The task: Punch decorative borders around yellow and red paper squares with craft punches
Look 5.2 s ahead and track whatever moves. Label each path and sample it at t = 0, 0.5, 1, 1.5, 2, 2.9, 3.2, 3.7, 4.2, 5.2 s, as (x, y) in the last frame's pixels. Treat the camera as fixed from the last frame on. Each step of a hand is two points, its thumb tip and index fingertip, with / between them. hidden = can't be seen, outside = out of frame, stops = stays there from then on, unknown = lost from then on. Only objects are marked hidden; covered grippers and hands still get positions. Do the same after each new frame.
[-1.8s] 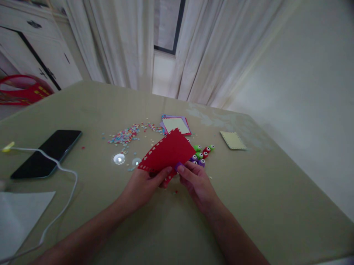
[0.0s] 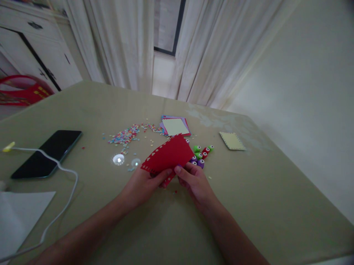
red paper square with punched border: (169, 157) (169, 157) (167, 155) (156, 147) (151, 145) (238, 140) (239, 149) (229, 184) (221, 188) (196, 180)
purple craft punch: (179, 169) (178, 170) (177, 170) (179, 168) (174, 179) (178, 177) (173, 173) (174, 158) hidden hidden
cluster of colorful craft punches: (200, 155) (200, 155) (200, 155) (200, 155) (200, 155) (200, 155) (200, 155) (200, 155) (219, 165) (193, 154)
left hand: (171, 169)/(171, 173) (171, 169)/(170, 175) (171, 168)/(171, 170) (165, 160)/(161, 167) (159, 158)/(155, 171) (176, 184)/(182, 175) (172, 176)/(176, 172) (178, 159)/(180, 158) (192, 164)/(192, 157) (169, 169)/(184, 167)
right hand: (174, 167)/(174, 170) (173, 166)/(173, 168) (173, 168)/(171, 166) (175, 167)/(174, 166) (169, 181)/(169, 177) (247, 149)/(243, 145) (259, 159)/(252, 151) (243, 178)/(235, 178) (231, 182)/(227, 186) (210, 171)/(204, 172)

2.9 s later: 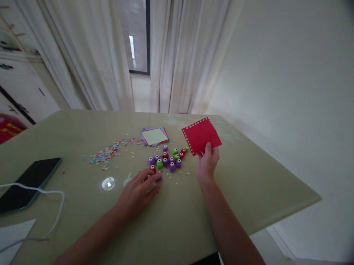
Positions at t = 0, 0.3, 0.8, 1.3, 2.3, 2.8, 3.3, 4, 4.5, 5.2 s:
red paper square with punched border: (201, 136) (198, 142) (204, 174) (196, 179) (174, 177) (173, 170) (162, 180) (182, 158) (184, 161) (192, 154)
purple craft punch: (158, 178) (154, 176) (154, 164) hidden hidden hidden hidden hidden hidden hidden
cluster of colorful craft punches: (168, 158) (168, 158) (168, 158) (176, 156) (162, 154) stops
left hand: (157, 184)/(162, 176) (154, 179)/(158, 175) (158, 163)/(160, 162) (171, 165)/(170, 159) (151, 174)/(165, 169) (117, 197)/(124, 183) (142, 225)/(145, 222) (137, 175)/(147, 163) (141, 173)/(147, 162) (170, 189)/(176, 173)
right hand: (207, 141)/(207, 139) (211, 146)/(208, 142) (213, 166)/(208, 168) (203, 171)/(200, 176) (185, 166)/(181, 168) (179, 166)/(173, 168) (171, 170)/(165, 173) (193, 155)/(192, 156) (195, 156)/(193, 157) (203, 152)/(201, 153)

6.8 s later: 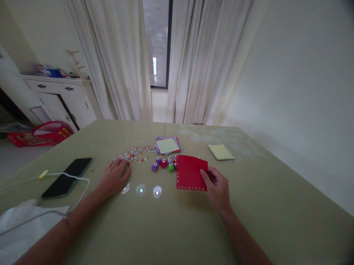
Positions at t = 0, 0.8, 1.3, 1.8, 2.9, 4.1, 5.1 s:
red paper square with punched border: (191, 173) (197, 171) (199, 171) (199, 169) (172, 176) (135, 149) (134, 149)
cluster of colorful craft punches: (168, 163) (168, 163) (168, 163) (168, 163) (168, 163) (186, 165) (190, 166)
colorful paper confetti: (131, 156) (133, 156) (136, 156) (138, 154) (123, 158) stops
left hand: (131, 170)/(130, 171) (127, 168)/(124, 157) (134, 166)/(130, 154) (139, 159)/(132, 147) (160, 172)/(163, 169) (128, 153)/(124, 156) (128, 153)/(124, 157)
right hand: (202, 170)/(201, 170) (207, 168)/(207, 169) (208, 168)/(207, 169) (209, 168)/(209, 169) (184, 187)/(187, 170) (161, 171)/(161, 164) (166, 166)/(163, 164)

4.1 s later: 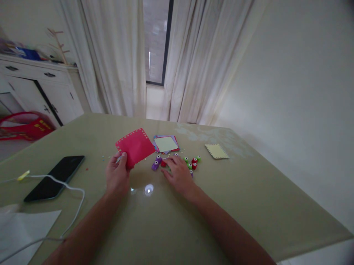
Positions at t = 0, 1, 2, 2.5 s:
red paper square with punched border: (135, 147) (135, 147) (157, 155) (152, 152)
purple craft punch: (155, 166) hidden (180, 173) (175, 178)
left hand: (128, 152)/(123, 154) (130, 151)/(123, 155) (158, 166)/(151, 164) (155, 163)/(147, 160)
right hand: (162, 170)/(162, 162) (166, 164)/(162, 163) (177, 173)/(173, 168) (173, 178)/(173, 175)

